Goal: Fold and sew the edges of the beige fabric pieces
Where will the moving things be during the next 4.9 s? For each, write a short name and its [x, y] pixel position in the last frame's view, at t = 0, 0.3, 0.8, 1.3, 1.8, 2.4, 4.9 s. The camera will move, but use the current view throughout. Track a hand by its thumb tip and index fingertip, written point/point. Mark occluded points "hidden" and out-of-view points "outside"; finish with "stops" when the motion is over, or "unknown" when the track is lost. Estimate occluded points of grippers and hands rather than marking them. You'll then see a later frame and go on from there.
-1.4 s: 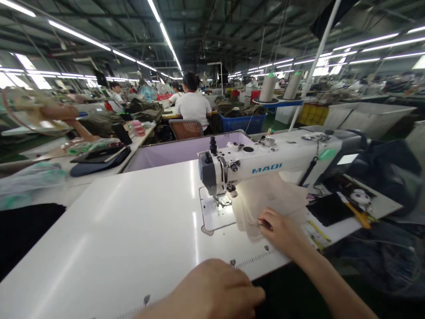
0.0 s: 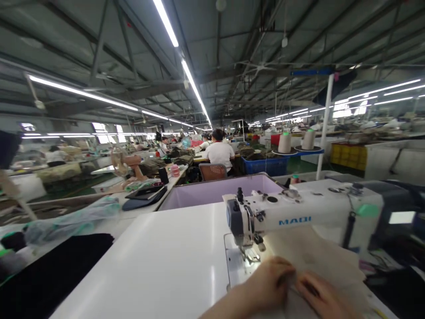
beige fabric piece: [309, 264] [310, 260] [290, 313] [235, 306] [233, 302] [230, 313] [236, 312]
small metal thread snips: [322, 301] [325, 311] outside [305, 318] [286, 309] hidden hidden
left hand: [286, 289]/[300, 276] [297, 271]/[306, 273] outside [195, 303]/[196, 315] [198, 288]/[195, 303] [195, 305]/[195, 293] [197, 300]/[205, 305]
right hand: [298, 282]/[302, 294] [306, 270]/[307, 280] outside/[303, 309] outside [264, 299]/[272, 271] [260, 306]/[260, 305] unknown

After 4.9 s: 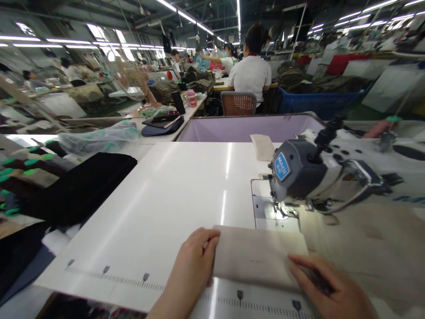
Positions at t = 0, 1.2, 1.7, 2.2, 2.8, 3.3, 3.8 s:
beige fabric piece: [258, 257] [250, 255] [248, 254] [251, 230] [263, 213] [265, 212] [263, 199]
small metal thread snips: hidden [307, 271] [301, 268] [289, 261] [283, 245] [283, 245] [284, 249]
left hand: [214, 236]/[223, 239] [216, 233]/[218, 235] [215, 234]/[217, 236] [241, 220]/[234, 214] [270, 205]/[271, 189] unknown

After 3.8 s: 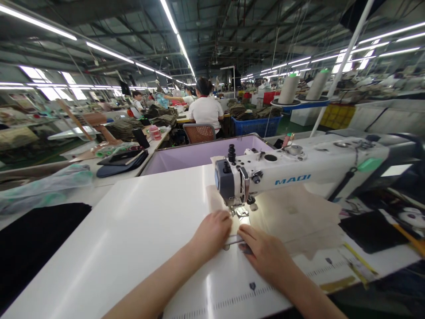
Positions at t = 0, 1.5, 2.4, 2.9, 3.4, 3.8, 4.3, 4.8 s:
beige fabric piece: [224, 211] [209, 242] [205, 216] [204, 220] [214, 245] [203, 246] [206, 234] [206, 232]
small metal thread snips: [244, 248] [248, 252] [242, 232] [245, 241] [252, 272] [245, 269] [243, 245] [243, 246]
left hand: [230, 224]/[231, 225] [238, 258]/[242, 247] [230, 225]/[233, 221] [230, 225]/[233, 216] [194, 236]/[193, 238] [224, 245]/[231, 235] [236, 232]/[237, 223] [234, 231]/[238, 220]
right hand: [246, 246]/[237, 238] [250, 250]/[238, 244] [243, 232]/[237, 231] [245, 241]/[237, 234] [244, 260]/[235, 244] [243, 267]/[238, 257] [242, 246]/[238, 242] [242, 245]/[237, 242]

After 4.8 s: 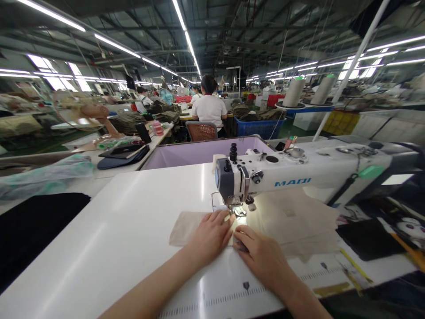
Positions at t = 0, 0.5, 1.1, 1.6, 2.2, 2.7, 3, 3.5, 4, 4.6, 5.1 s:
beige fabric piece: [203, 229] [204, 228] [203, 207] [199, 230] [230, 258] [228, 240] [228, 235] [199, 198] stops
beige fabric piece: hidden hidden hidden hidden hidden hidden hidden [288, 222] [267, 239] [215, 250] [213, 254]
small metal thread snips: [239, 245] [243, 259] [238, 233] [243, 245] [241, 249] [239, 240] [276, 237] [276, 243] [274, 303] [259, 248] [253, 255]
left hand: [231, 231]/[235, 220] [232, 255]/[240, 242] [229, 224]/[233, 221] [226, 233]/[230, 232] [230, 242]/[234, 239] [230, 237]/[232, 224] [236, 264]/[231, 230] [212, 220]/[213, 212] [259, 276]/[269, 272] [193, 249]/[200, 247] [181, 254]/[182, 242]
right hand: [238, 245]/[233, 242] [244, 257]/[235, 242] [238, 233]/[231, 229] [242, 245]/[234, 236] [240, 246]/[232, 238] [238, 239]/[230, 234] [270, 236]/[266, 235] [274, 242]/[274, 245] [265, 289]/[265, 299] [243, 249]/[244, 245] [238, 253]/[237, 249]

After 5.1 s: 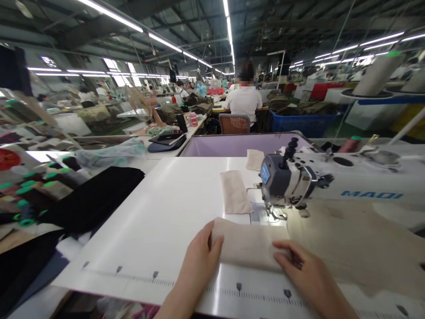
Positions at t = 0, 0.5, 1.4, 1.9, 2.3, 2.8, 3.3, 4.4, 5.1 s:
beige fabric piece: [249, 245] [247, 250] [247, 250] [246, 247] [244, 246] [246, 246] [251, 220] [257, 211] [253, 196]
small metal thread snips: [294, 259] [297, 262] [297, 257] [297, 254] [295, 253] [291, 250] [279, 247] [274, 240] [274, 235]
left hand: [218, 236]/[218, 225] [213, 244]/[217, 250] [213, 240]/[220, 243] [215, 238]/[220, 240] [216, 236]/[218, 238] [216, 239]/[222, 231] [256, 220]/[249, 201] [263, 212]/[266, 197] [266, 225]/[271, 226]

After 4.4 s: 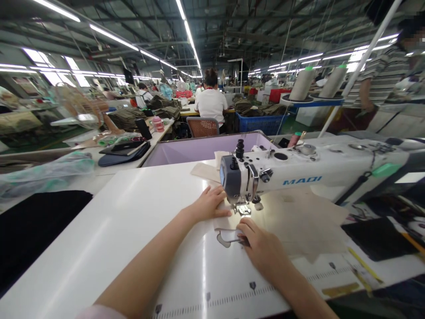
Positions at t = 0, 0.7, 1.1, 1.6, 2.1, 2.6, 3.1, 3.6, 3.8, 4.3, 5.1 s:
beige fabric piece: [226, 214] [220, 201] [219, 193] [218, 193] [201, 233] [206, 234] stops
left hand: [231, 214]/[233, 198] [233, 227]/[238, 227] [231, 220]/[237, 215] [228, 219]/[235, 211] [228, 225]/[231, 227] [229, 226]/[239, 220] [229, 225]/[240, 220] [228, 229]/[239, 223] [228, 226]/[239, 221] [227, 228]/[240, 222] [226, 229]/[239, 219]
right hand: [247, 237]/[238, 235] [249, 234]/[235, 226] [251, 238]/[237, 231] [249, 238]/[237, 231] [249, 239]/[239, 233] [242, 241]/[236, 236] [241, 241]/[236, 237] [243, 244]/[237, 243] [242, 243]/[235, 239] [242, 244]/[235, 242] [243, 244]/[236, 238]

